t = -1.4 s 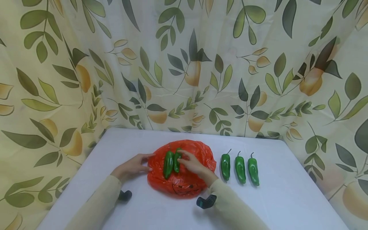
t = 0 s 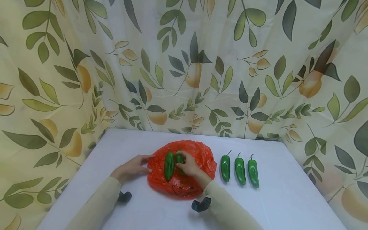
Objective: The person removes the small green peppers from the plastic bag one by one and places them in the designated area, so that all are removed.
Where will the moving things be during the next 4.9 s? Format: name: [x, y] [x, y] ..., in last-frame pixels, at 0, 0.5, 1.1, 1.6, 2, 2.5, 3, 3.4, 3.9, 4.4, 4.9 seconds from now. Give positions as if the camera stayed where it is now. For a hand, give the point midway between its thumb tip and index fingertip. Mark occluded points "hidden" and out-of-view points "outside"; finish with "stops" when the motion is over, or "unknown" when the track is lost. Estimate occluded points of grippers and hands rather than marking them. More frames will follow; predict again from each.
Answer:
small green pepper: [181, 164] [185, 164] [189, 165] [192, 167] [197, 165] [207, 164] [219, 164] [228, 165] [241, 164] [253, 167] [260, 168]
right hand: [183, 157] [186, 158] [191, 160] [193, 161] [198, 160] [209, 158] [219, 158] [228, 158] [242, 157] [255, 158] [263, 160]

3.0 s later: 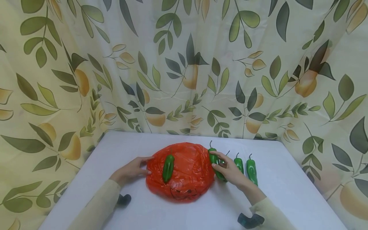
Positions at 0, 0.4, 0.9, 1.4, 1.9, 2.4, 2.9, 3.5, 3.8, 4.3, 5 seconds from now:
small green pepper: [216, 164] [225, 165] [239, 164] [250, 166] [257, 167] [264, 171] [264, 175] stops
right hand: [217, 158] [226, 158] [239, 157] [253, 158] [261, 160] [269, 163] [270, 167] [269, 168] [269, 168] [269, 167] [267, 158]

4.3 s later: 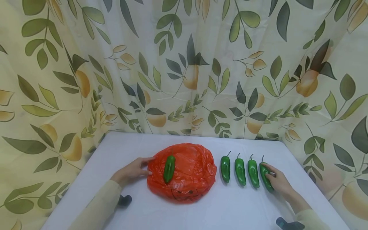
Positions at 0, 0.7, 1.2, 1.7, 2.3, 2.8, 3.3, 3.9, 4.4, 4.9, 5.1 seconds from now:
right hand: [271, 167] [268, 159] [250, 155] [228, 154] [199, 159] [179, 165] [175, 164] [172, 166] [173, 167] [175, 166] [178, 163]

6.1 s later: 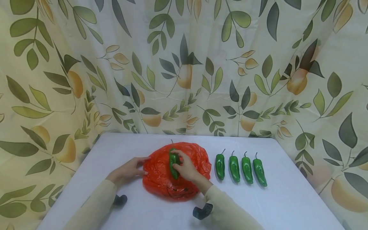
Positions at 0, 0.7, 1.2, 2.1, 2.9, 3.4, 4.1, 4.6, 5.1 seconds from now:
small green pepper: [174, 164] [185, 163] [192, 164] [205, 163] [219, 165] [227, 167] [244, 168] [262, 168] [273, 171]
right hand: [178, 158] [189, 156] [196, 156] [209, 155] [223, 157] [231, 158] [248, 160] [267, 160] [278, 162]

